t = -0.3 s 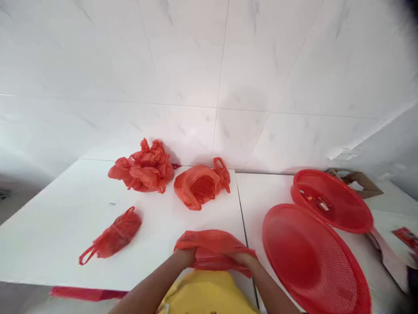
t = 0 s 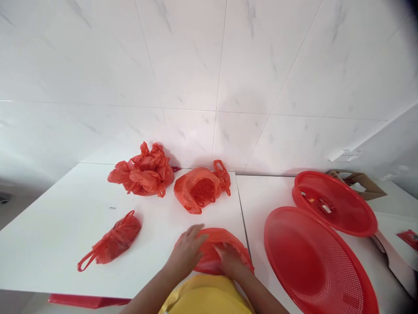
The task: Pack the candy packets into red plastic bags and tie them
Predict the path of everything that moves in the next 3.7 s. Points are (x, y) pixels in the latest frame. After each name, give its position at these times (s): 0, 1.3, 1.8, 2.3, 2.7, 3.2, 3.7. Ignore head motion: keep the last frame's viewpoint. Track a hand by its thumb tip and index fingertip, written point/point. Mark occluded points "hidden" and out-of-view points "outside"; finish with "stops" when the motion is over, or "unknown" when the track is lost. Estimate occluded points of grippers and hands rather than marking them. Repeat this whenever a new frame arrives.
red plastic bag: (216, 249) (184, 246) (184, 246) (184, 246) (184, 246) (211, 247) (209, 247)
red plastic bag: (145, 181) (145, 181) (147, 174) (192, 191) (224, 216) (210, 197) (202, 186)
left hand: (196, 255)/(208, 239) (157, 205)/(152, 199) (151, 182)/(146, 172) (192, 220)/(197, 201) (218, 254)/(230, 248) (189, 251)/(201, 240) (185, 256)/(194, 238)

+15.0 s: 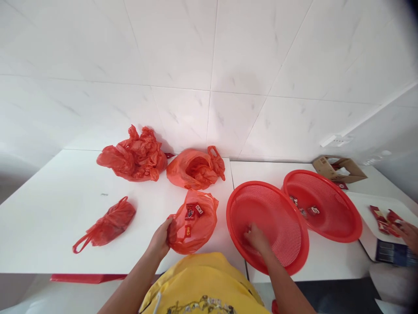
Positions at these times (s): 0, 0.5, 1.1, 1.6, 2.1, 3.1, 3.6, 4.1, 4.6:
red plastic bag: (193, 222) (192, 223) (189, 225) (186, 224) (189, 227) (186, 252) (192, 248) (197, 250) (196, 249)
handful of red candy packets: (191, 215) (191, 216) (189, 220) (189, 225) (198, 223) hidden hidden hidden hidden
red candy packet with white label: (242, 230) (218, 216) (197, 213) (196, 220) hidden hidden hidden hidden hidden
left hand: (175, 219)/(177, 218) (174, 219)/(175, 219) (174, 218)/(176, 220) (161, 222)/(162, 210) (153, 215)/(153, 209) (194, 231)/(198, 222) (194, 229)/(198, 230) (195, 234)/(199, 231) (199, 237)/(199, 236)

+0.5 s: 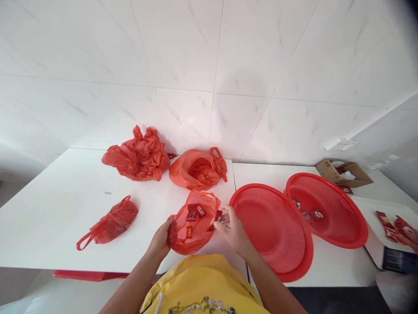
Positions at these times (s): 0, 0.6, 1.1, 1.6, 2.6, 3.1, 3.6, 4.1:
red plastic bag: (194, 223) (191, 226) (188, 224) (191, 227) (189, 252) (195, 248) (199, 250) (198, 250)
handful of red candy packets: (193, 216) (191, 220) (191, 226) (200, 223) hidden hidden hidden hidden
red candy packet with white label: (220, 217) (199, 214) (199, 221) hidden hidden hidden hidden hidden
left hand: (176, 219)/(177, 219) (176, 218)/(178, 220) (164, 221)/(165, 210) (156, 214)/(156, 208) (196, 231)/(200, 223) (196, 229)/(200, 231) (197, 235)/(201, 232) (201, 238)/(201, 237)
right hand: (216, 222)/(219, 209) (212, 209)/(212, 204) (223, 210)/(223, 213) (236, 212)/(237, 216) (191, 226)/(197, 240) (203, 223)/(197, 223) (203, 233)/(203, 227) (203, 225)/(201, 230)

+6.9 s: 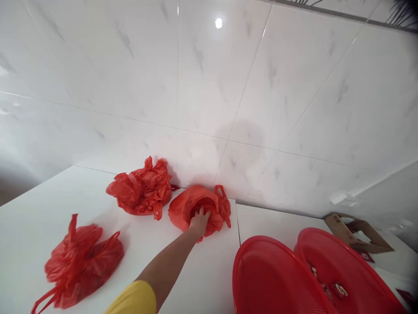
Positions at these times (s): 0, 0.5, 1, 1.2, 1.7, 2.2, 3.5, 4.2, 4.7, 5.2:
red plastic bag: (208, 218) (211, 215) (206, 250) (212, 248) (219, 311) (224, 281) (214, 292) outside outside outside
red plastic basket: (278, 279) (278, 279) (278, 279) (278, 279) (278, 279) (278, 279) (282, 299) (351, 251) stops
red plastic basket: (346, 272) (346, 272) (346, 272) (346, 272) (346, 272) (346, 272) (346, 272) (346, 272) (346, 272) (371, 305)
left hand: (215, 221)/(214, 214) (202, 221)/(206, 225) (190, 248)/(191, 253) (185, 245)/(185, 249) (196, 296)/(204, 269) (168, 258)/(169, 247) (185, 265)/(182, 269) (218, 295)/(216, 300) (216, 280)/(213, 282) (215, 289)/(211, 286)

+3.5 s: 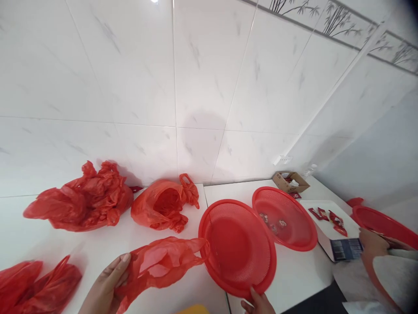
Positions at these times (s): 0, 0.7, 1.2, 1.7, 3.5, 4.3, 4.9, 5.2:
red plastic bag: (162, 264) (184, 275) (193, 283) (203, 279) (184, 264) (189, 263) (194, 259) (192, 256)
red plastic basket: (237, 247) (272, 194) stops
red plastic basket: (285, 218) (285, 218) (285, 218) (286, 224) (258, 269) (257, 244) stops
handful of red and white candy packets: (272, 222) (272, 222) (272, 222) (274, 226) (262, 266) (257, 246) (243, 239) (196, 269)
left hand: (135, 256)/(137, 261) (170, 266)/(173, 271) (171, 256)/(172, 258) (172, 263)/(172, 263) (157, 266)/(157, 254) (164, 270)/(163, 255) (171, 265)/(170, 253) (174, 265)/(175, 253)
right hand: (248, 283)/(251, 290) (191, 276)/(183, 280) (210, 273)/(203, 263) (272, 240)/(273, 232) (243, 296)/(241, 291) (258, 266)/(253, 234) (239, 240)/(237, 230) (198, 276)/(192, 258)

